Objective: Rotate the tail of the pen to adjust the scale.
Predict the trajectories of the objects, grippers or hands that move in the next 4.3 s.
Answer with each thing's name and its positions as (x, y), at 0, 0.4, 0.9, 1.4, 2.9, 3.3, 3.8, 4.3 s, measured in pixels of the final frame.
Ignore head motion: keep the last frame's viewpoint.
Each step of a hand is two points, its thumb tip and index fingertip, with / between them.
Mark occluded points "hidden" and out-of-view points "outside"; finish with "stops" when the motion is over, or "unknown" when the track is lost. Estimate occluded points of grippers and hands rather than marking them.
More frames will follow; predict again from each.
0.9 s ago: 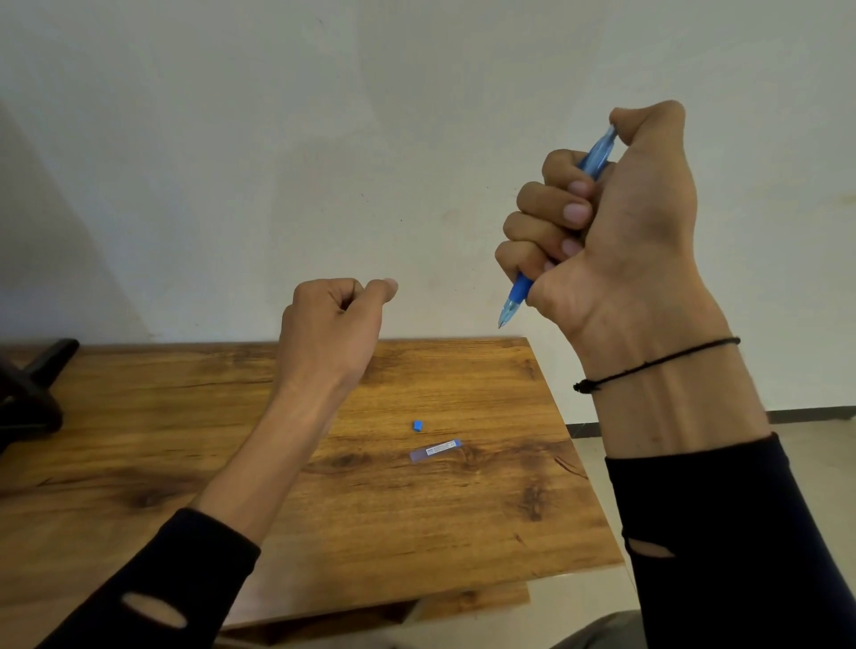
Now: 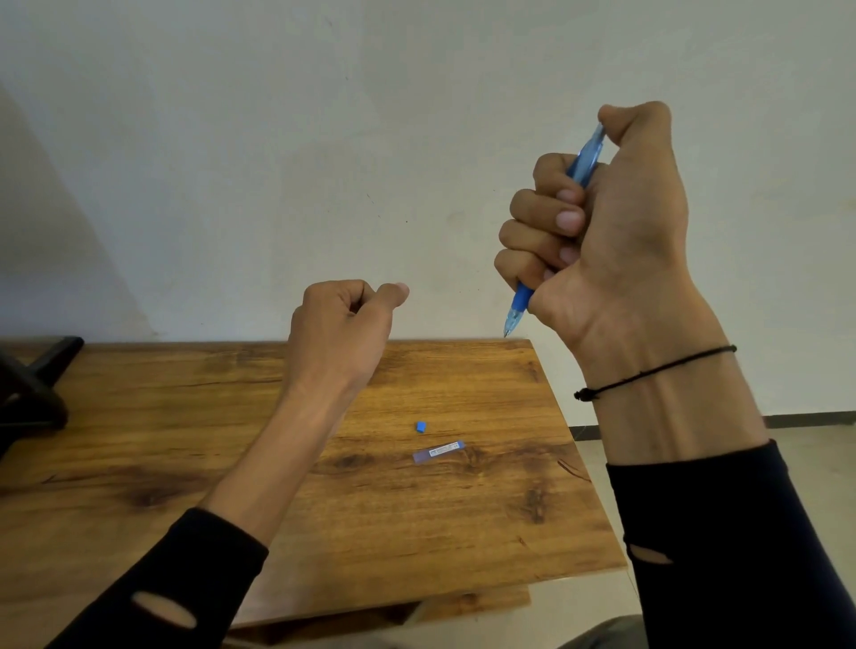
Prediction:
blue pen: (555, 230) (551, 237) (542, 246) (524, 267) (492, 302) (496, 306) (441, 314) (471, 409)
left hand: (399, 285)/(360, 328) (401, 284)/(366, 331) (401, 284)/(366, 330) (401, 287)/(372, 336) (427, 312)/(433, 334) (428, 318)/(434, 335) (446, 346)/(444, 355) (424, 371)/(418, 384)
right hand: (596, 119)/(589, 196) (588, 129)/(581, 202) (580, 143)/(576, 214) (561, 174)/(558, 236) (533, 226)/(523, 277) (537, 231)/(525, 280) (441, 302)/(444, 306) (472, 404)/(480, 392)

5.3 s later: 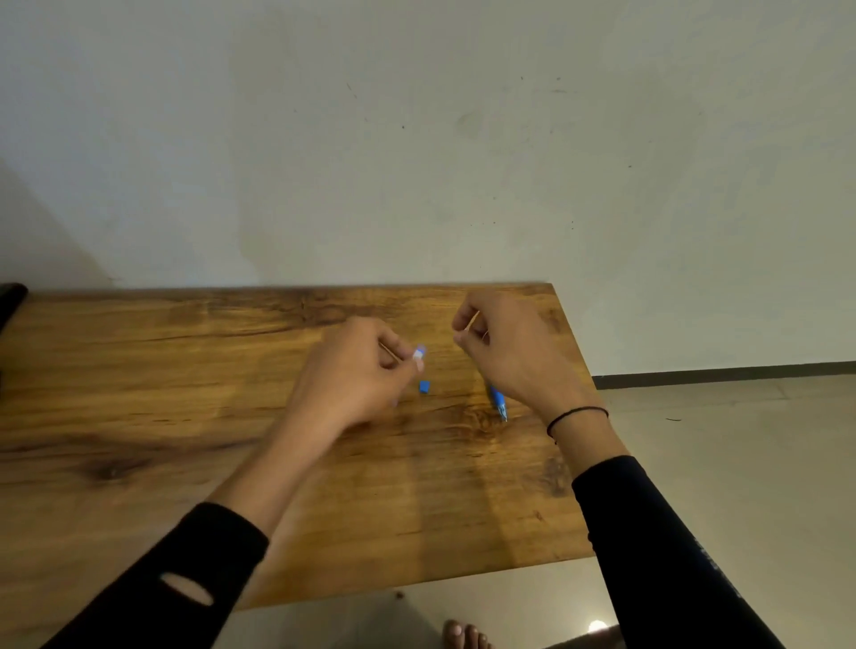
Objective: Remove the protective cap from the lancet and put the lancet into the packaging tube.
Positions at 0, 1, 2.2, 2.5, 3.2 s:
small clear tube with white label: (416, 357) (372, 309) (394, 321) (398, 323) (415, 384)
small blue cap: (424, 387) (414, 311) (410, 302) (409, 300) (408, 355)
left hand: (423, 356)/(407, 363) (372, 302)/(355, 292) (403, 331)/(386, 317) (412, 338)/(399, 325) (383, 337)/(374, 337)
right hand: (460, 333)/(458, 329) (416, 320)/(420, 311) (428, 311)/(438, 305) (415, 328)/(415, 301) (412, 420)/(409, 343)

